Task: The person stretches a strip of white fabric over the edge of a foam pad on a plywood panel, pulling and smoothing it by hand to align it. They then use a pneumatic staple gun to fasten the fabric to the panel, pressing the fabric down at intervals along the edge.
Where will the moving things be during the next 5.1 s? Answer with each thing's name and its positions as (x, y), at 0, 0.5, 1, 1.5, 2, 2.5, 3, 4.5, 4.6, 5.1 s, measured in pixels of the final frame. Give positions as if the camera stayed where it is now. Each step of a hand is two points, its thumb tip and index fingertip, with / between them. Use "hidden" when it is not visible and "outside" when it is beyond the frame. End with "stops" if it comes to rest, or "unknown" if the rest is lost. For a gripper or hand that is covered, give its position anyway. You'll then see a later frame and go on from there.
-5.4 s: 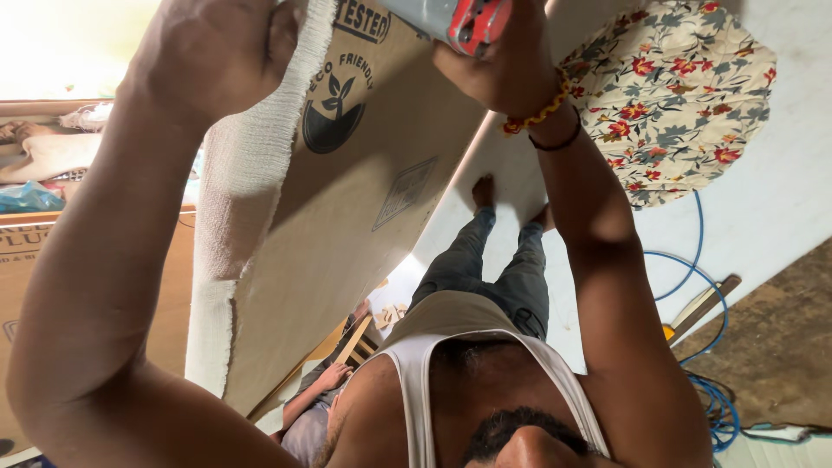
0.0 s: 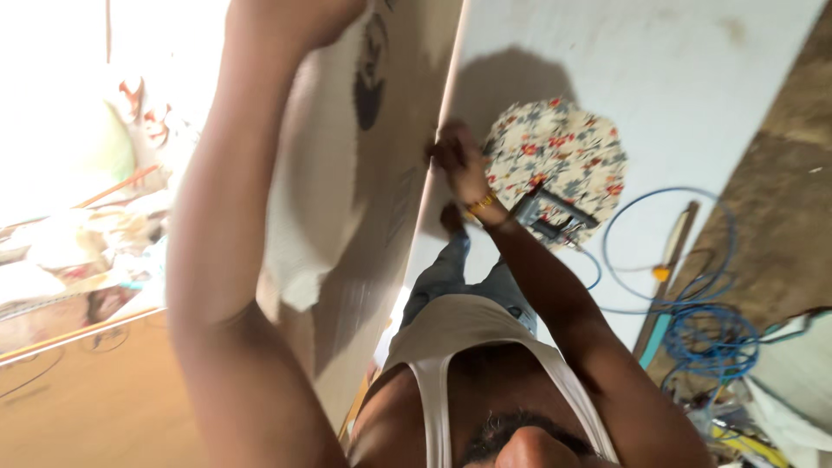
white fabric strip: hidden (418, 168) (443, 169) (473, 146) (424, 174) (399, 186) (376, 188) (379, 170) (383, 173) (379, 192)
right hand: (433, 136)/(434, 120) (466, 24)/(456, 1) (487, 9)/outside (540, 21)/(512, 10) (482, 34)/(485, 10) (458, 42)/(460, 2) (438, 48)/(443, 9) (434, 18)/outside (436, 14)/outside (430, 9)/outside

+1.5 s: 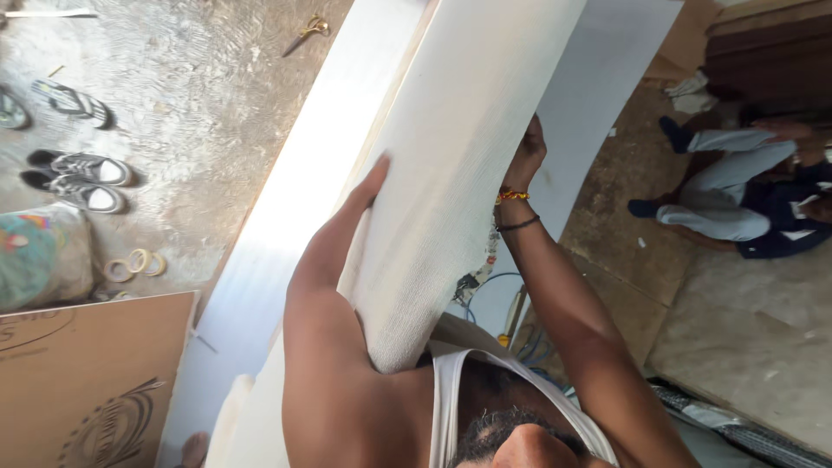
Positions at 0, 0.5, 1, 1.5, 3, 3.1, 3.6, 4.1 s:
white fabric strip: (442, 189) (418, 195) (398, 199) (385, 194) (379, 182) (381, 186) (381, 200) (369, 193)
left hand: (409, 135)/(402, 131) (457, 112)/(461, 63) (443, 65)/(455, 19) (451, 115)/(476, 58) (430, 53)/(437, 13) (428, 75)/(431, 27) (450, 114)/(457, 55) (433, 92)/(433, 39)
right hand: (522, 116)/(509, 103) (481, 111)/(483, 98) (471, 108)/(474, 85) (451, 108)/(459, 85) (456, 87)/(460, 61) (459, 86)/(461, 62) (464, 80)/(470, 56) (454, 84)/(462, 62)

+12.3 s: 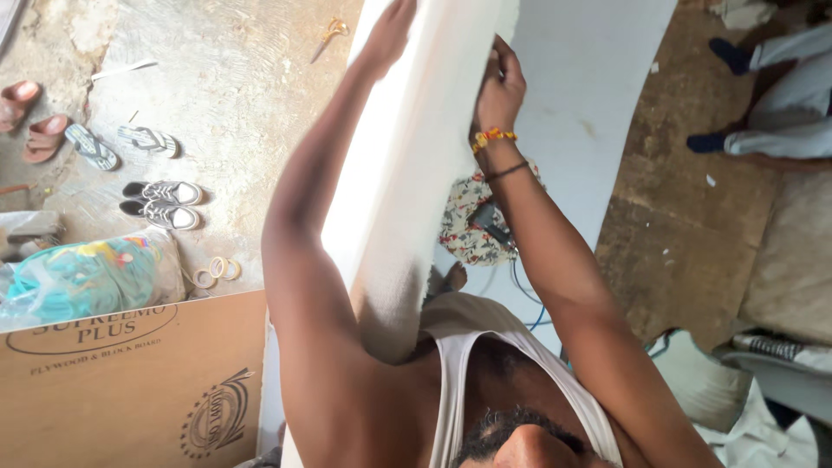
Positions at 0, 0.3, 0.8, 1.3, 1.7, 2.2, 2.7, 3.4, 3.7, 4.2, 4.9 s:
white fabric strip: (419, 182) (424, 167) (410, 180) (390, 178) (381, 179) (375, 206) (376, 175) (377, 174) (376, 176) (368, 178) (367, 167)
left hand: (417, 0)/outside (408, 126)/(418, 134) (429, 70)/(433, 30) (425, 16)/outside (402, 8)/outside (451, 148)/(465, 90) (430, 6)/outside (415, 11)/outside (415, 47)/outside (381, 25)/outside (374, 27)/outside
right hand: (491, 49)/(487, 32) (493, 51)/(489, 33) (478, 53)/(473, 34) (452, 56)/(453, 27) (443, 63)/(445, 32) (447, 70)/(450, 33) (442, 64)/(448, 33) (436, 67)/(440, 43) (437, 69)/(441, 41) (433, 64)/(438, 40) (434, 62)/(441, 37)

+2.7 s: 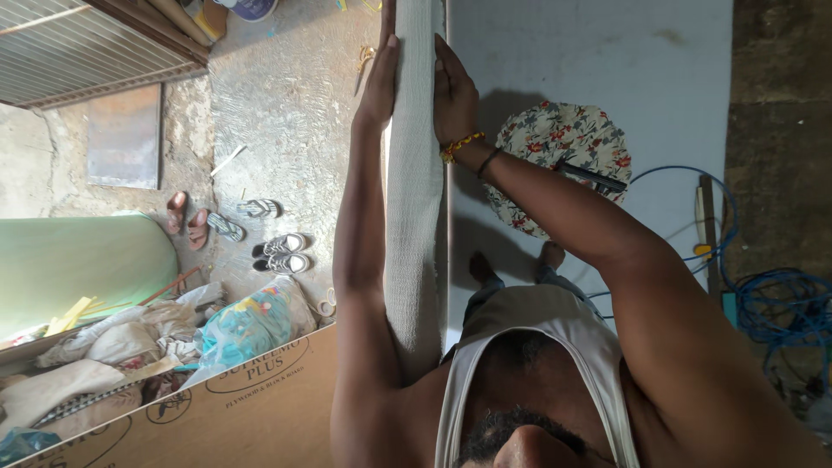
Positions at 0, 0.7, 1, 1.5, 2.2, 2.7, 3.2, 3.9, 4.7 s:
white fabric strip: (412, 195) (411, 195) (410, 197) (409, 198) (403, 191) (387, 198) (373, 222) (416, 191) (459, 171)
left hand: (402, 26)/outside (388, 38)/outside (397, 72)/(389, 7) (361, 67)/(367, 7) (354, 73)/(359, 19) (403, 52)/outside (404, 88)/(397, 38) (409, 96)/(427, 35) (444, 82)/(449, 33)
right hand: (442, 66)/(438, 34) (437, 72)/(434, 46) (439, 73)/(435, 44) (434, 69)/(432, 44) (432, 69)/(431, 42) (419, 79)/(417, 47) (391, 91)/(400, 55) (523, 144)/(521, 135) (574, 175)/(589, 146)

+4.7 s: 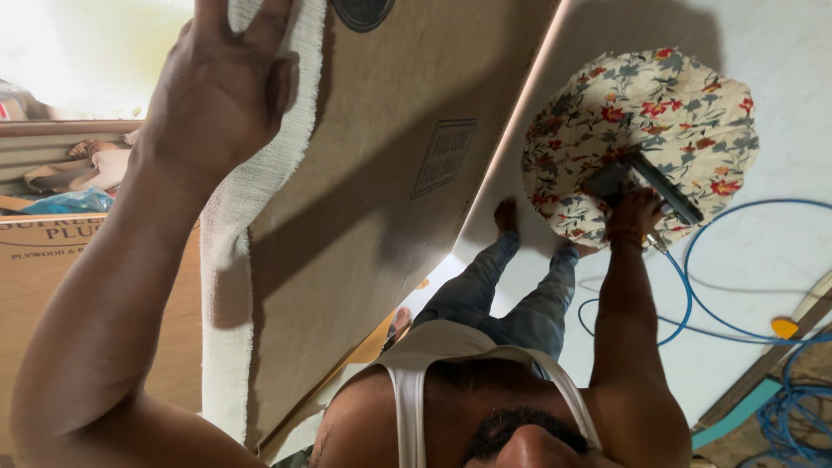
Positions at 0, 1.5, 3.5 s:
pneumatic staple gun: (637, 186) (411, 51) (639, 189)
white fabric strip: (241, 208) (226, 239) hidden
left hand: (286, 61)/outside (277, 65)/(284, 45) unknown
right hand: (607, 186)/(651, 157) (441, 88)/(442, 70) (601, 192)/(619, 178)

